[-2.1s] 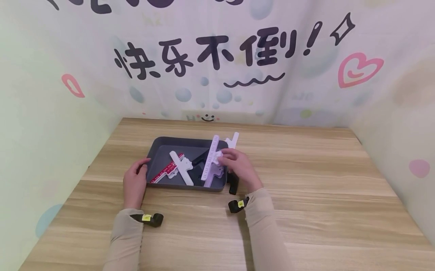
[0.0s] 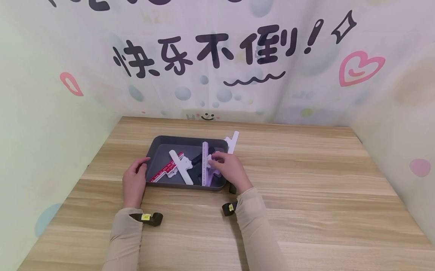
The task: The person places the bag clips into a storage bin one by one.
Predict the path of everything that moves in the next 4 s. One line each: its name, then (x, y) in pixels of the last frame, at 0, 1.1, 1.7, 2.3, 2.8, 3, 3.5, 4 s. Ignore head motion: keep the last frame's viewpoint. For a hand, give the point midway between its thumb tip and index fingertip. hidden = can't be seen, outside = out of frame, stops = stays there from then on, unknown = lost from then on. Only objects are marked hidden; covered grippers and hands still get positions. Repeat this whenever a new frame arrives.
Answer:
right hand: (209, 159) (208, 162) (208, 162) (208, 165) (211, 161) (210, 159) (217, 153) (231, 150)

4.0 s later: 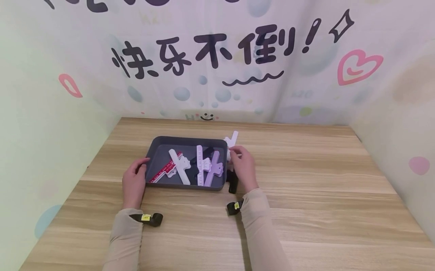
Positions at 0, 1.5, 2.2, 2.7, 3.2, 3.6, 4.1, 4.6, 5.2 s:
black bag clip: (233, 180) (233, 180) (235, 181) (237, 177) (239, 172) (241, 170) (242, 166) (241, 161) (237, 158)
right hand: (230, 150) (227, 163) (225, 168) (229, 169) (237, 166) (242, 164) (243, 157) (243, 154) (241, 150)

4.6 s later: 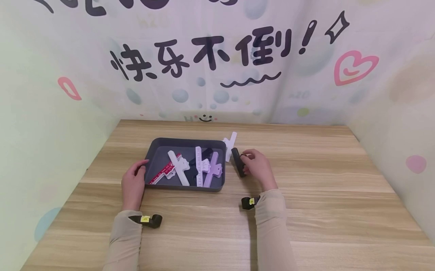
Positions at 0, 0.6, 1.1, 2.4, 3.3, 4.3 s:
black bag clip: (239, 162) (235, 159) (229, 158) (206, 162) (203, 167) (203, 168)
right hand: (241, 154) (239, 151) (233, 152) (209, 158) (205, 163) (205, 163)

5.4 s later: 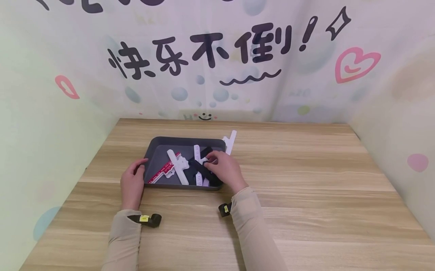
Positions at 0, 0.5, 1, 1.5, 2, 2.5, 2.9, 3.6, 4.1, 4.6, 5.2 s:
black bag clip: (202, 169) (202, 170) (202, 172) (202, 174) (202, 177) stops
right hand: (205, 161) (205, 162) (205, 163) (204, 164) (204, 165) (205, 163) (214, 153) (227, 148) (226, 144) (224, 145) (227, 148)

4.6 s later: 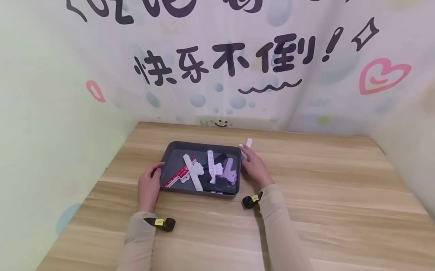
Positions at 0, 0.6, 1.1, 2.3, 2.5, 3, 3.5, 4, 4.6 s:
red and white bag clip: (246, 150) (247, 160) (248, 163) (252, 165) (252, 161) (234, 158) (212, 164) (206, 165) hidden
right hand: (239, 152) (243, 155) (246, 157) (257, 161) (255, 158) (238, 156) (216, 161) (209, 163) unknown

